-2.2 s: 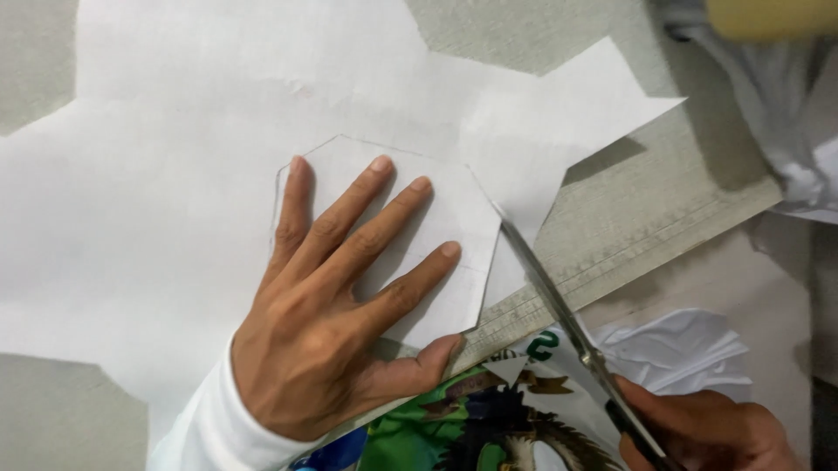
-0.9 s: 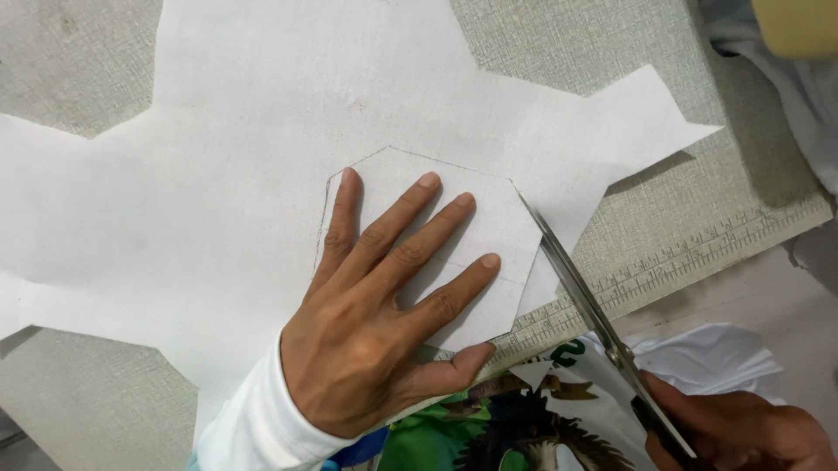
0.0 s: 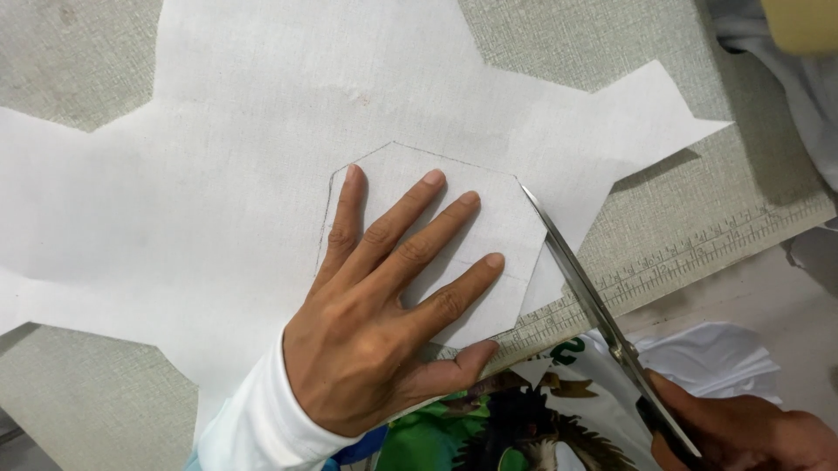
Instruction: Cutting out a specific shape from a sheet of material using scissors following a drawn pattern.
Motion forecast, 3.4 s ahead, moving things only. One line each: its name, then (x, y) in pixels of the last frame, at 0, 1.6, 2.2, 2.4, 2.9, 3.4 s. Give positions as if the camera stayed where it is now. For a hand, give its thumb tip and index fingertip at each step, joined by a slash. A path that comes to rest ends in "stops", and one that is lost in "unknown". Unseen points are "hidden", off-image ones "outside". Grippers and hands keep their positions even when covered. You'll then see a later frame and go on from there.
large black-handled scissors: (625, 351) (625, 363) (634, 378) (641, 371) (644, 384) (664, 387)
white sheet with drawn octagon pattern: (321, 154) (299, 226) (295, 236) (288, 232) (283, 239) (276, 240)
left hand: (508, 344)/(501, 262) (471, 460)/(462, 390) (470, 436)/(483, 367) (475, 434)/(482, 355) (444, 441)/(474, 367) (427, 418)/(457, 364)
right hand: (663, 382)/(696, 460) (688, 428)/(645, 377) (696, 470)/(663, 383) (702, 460)/(663, 374) (752, 442)/(682, 384) (724, 459)/(685, 392)

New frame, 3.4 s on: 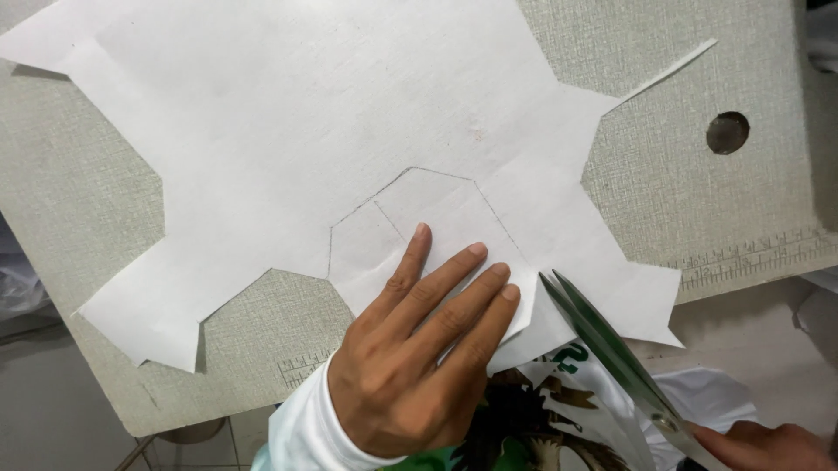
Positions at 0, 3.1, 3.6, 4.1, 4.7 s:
large black-handled scissors: (656, 412) hidden hidden (655, 410) (642, 401)
white sheet with drawn octagon pattern: (367, 141) (370, 143) (375, 145) (374, 149) (380, 153)
left hand: (481, 339)/(513, 298) (499, 333)/(512, 307) (501, 339)/(515, 315) (501, 344)/(515, 319) (509, 347)/(517, 329)

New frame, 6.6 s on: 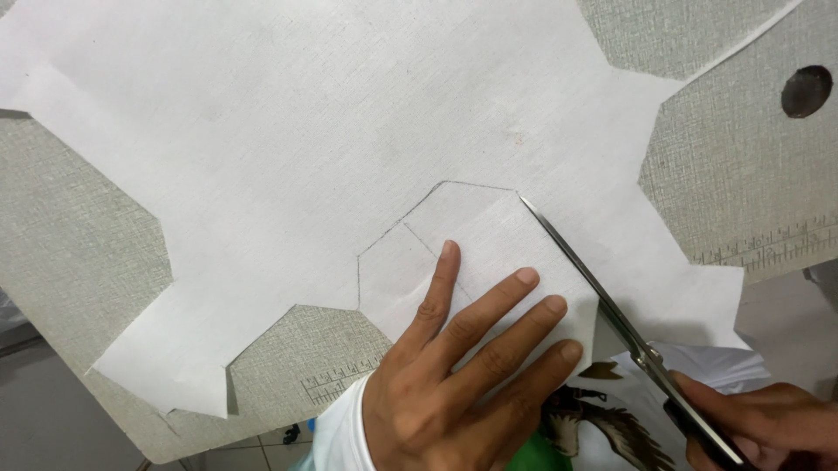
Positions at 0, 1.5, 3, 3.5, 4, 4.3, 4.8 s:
large black-handled scissors: (644, 356) (654, 343) (657, 366) (661, 367) (659, 372) (655, 374) (642, 372)
white sheet with drawn octagon pattern: (398, 149) (395, 195) (448, 163) (450, 162) (454, 161) stops
left hand: (558, 384)/(569, 353) (547, 414)/(411, 254) (527, 409)/(492, 309) (528, 400)/(493, 305) stops
right hand: (744, 430)/(681, 366) (768, 467)/(687, 347) (759, 456)/(688, 369) (755, 442)/(691, 371) (740, 416)/(687, 374) (738, 454)/(681, 375) (742, 454)/(672, 391)

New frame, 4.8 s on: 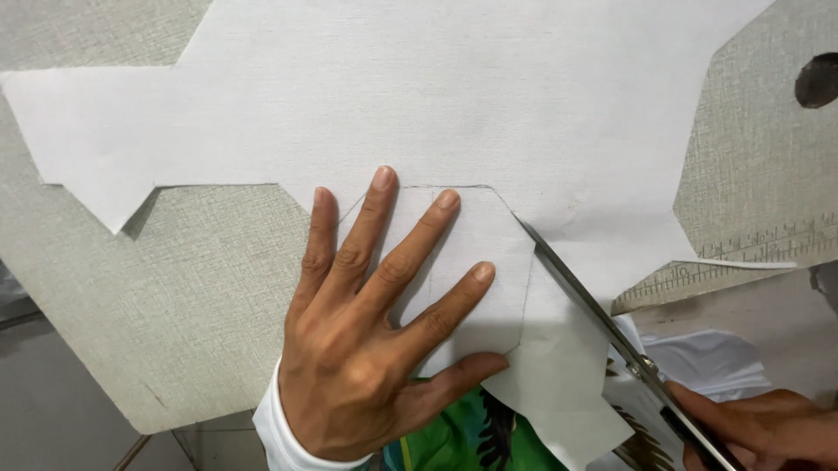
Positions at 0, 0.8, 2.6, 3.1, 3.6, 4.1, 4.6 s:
large black-handled scissors: (639, 366) (626, 363) hidden (541, 343) (665, 324) (625, 322) (616, 313)
white sheet with drawn octagon pattern: (458, 120) (464, 120) (452, 158) (456, 101) (505, 9) (493, 41) (481, 53)
left hand: (515, 368)/(493, 270) (518, 363)/(501, 271) (401, 384)/(380, 242) (325, 297)/(335, 118) (415, 238)/(384, 74) (419, 244)/(368, 129) (422, 262)/(364, 142)
right hand: (736, 452)/(668, 386) (704, 427)/(681, 451) unknown

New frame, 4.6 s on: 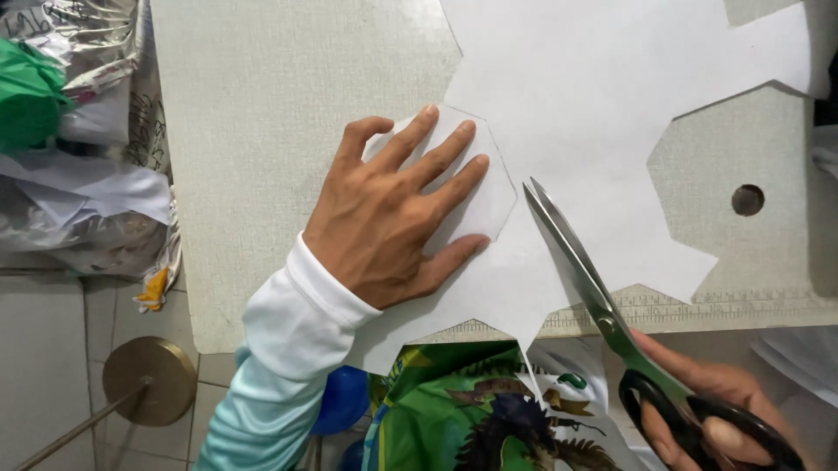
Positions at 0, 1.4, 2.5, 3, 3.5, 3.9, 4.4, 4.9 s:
large black-handled scissors: (608, 324) (594, 346) (587, 352) (591, 357) (596, 358) (595, 367) (593, 360) (590, 347)
left hand: (492, 243)/(481, 160) (458, 243)/(479, 172) (452, 249)/(500, 172) (452, 251)/(499, 172) (455, 248)/(502, 171) (459, 244)/(504, 171) (463, 241)/(498, 158) (463, 242)/(495, 159)
right hand: (701, 408)/(631, 322) (690, 414)/(610, 351) (661, 440)/(632, 360) (654, 454)/(625, 368) (676, 437)/(632, 369) outside/(622, 376) (652, 448)/(627, 370) (635, 440)/(614, 352)

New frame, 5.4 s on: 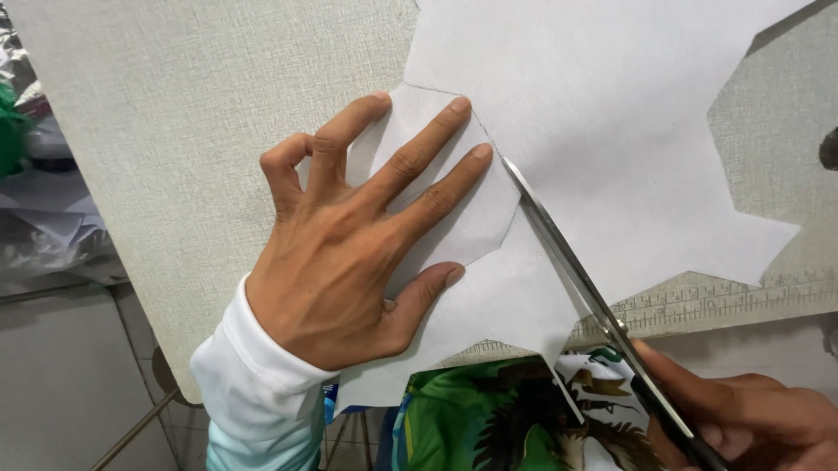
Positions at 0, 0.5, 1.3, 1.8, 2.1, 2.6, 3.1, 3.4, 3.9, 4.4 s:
large black-handled scissors: (613, 331) (614, 325) (607, 316) (605, 305) (599, 298) (595, 294) (584, 283) (587, 278) (628, 292) (756, 284)
white sheet with drawn octagon pattern: (583, 111) (587, 108) (587, 109) (591, 103) (593, 108) (593, 107) (595, 110) (596, 107) (601, 91) outside
left hand: (459, 264)/(484, 154) (456, 267)/(463, 156) (457, 272)/(465, 157) (463, 276)/(471, 156) (467, 277)/(473, 160) (463, 278)/(475, 160) (464, 279)/(474, 162) (463, 281)/(478, 162) (387, 224)/(453, 110) (414, 90)/outside
right hand: (695, 439)/(654, 341) (703, 423)/(642, 342) (686, 459)/(634, 333) (661, 461)/(625, 322) (636, 437)/(636, 311) (638, 435)/(628, 312) (636, 428)/(611, 304) (637, 412)/(613, 301) (679, 430)/(655, 309) (798, 448)/(772, 304)

